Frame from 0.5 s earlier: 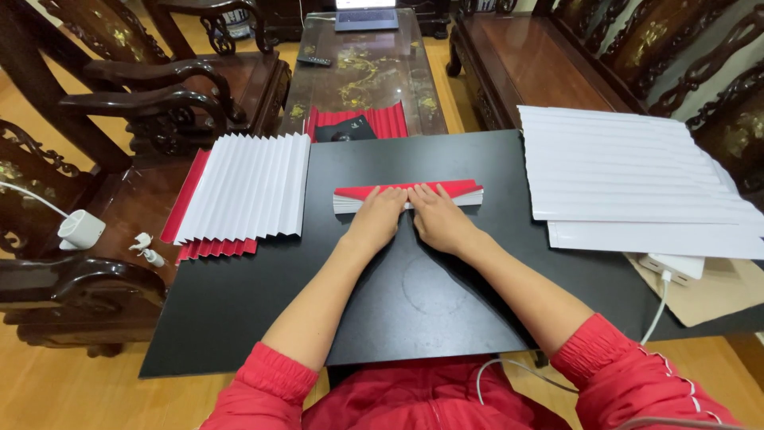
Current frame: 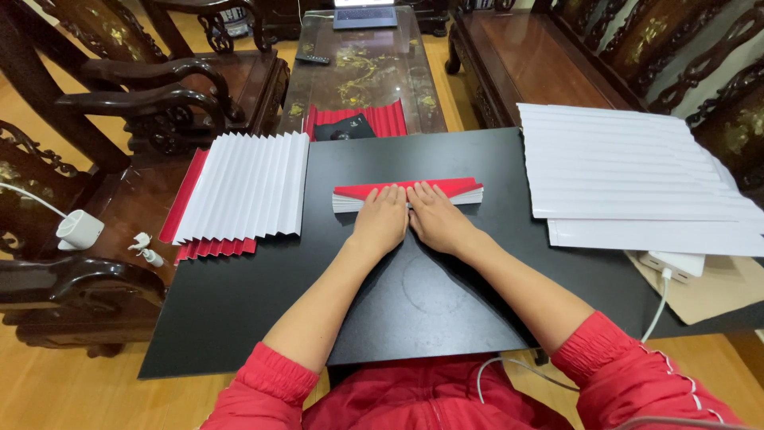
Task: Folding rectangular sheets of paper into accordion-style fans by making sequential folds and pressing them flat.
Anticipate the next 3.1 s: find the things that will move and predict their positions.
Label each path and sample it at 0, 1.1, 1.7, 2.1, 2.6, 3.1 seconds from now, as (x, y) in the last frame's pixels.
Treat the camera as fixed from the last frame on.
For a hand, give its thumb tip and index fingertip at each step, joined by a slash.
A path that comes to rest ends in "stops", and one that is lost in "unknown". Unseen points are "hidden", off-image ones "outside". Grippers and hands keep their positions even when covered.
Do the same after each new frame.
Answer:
left hand: (406, 211)/(401, 191) (399, 216)/(402, 189) (396, 210)/(398, 201) (397, 207)/(397, 206) (399, 203)/(396, 201) (380, 198)/(379, 203)
right hand: (411, 215)/(409, 191) (411, 214)/(416, 190) (422, 211)/(414, 196) (419, 208)/(412, 196) (415, 206)/(410, 199) (426, 191)/(420, 187)

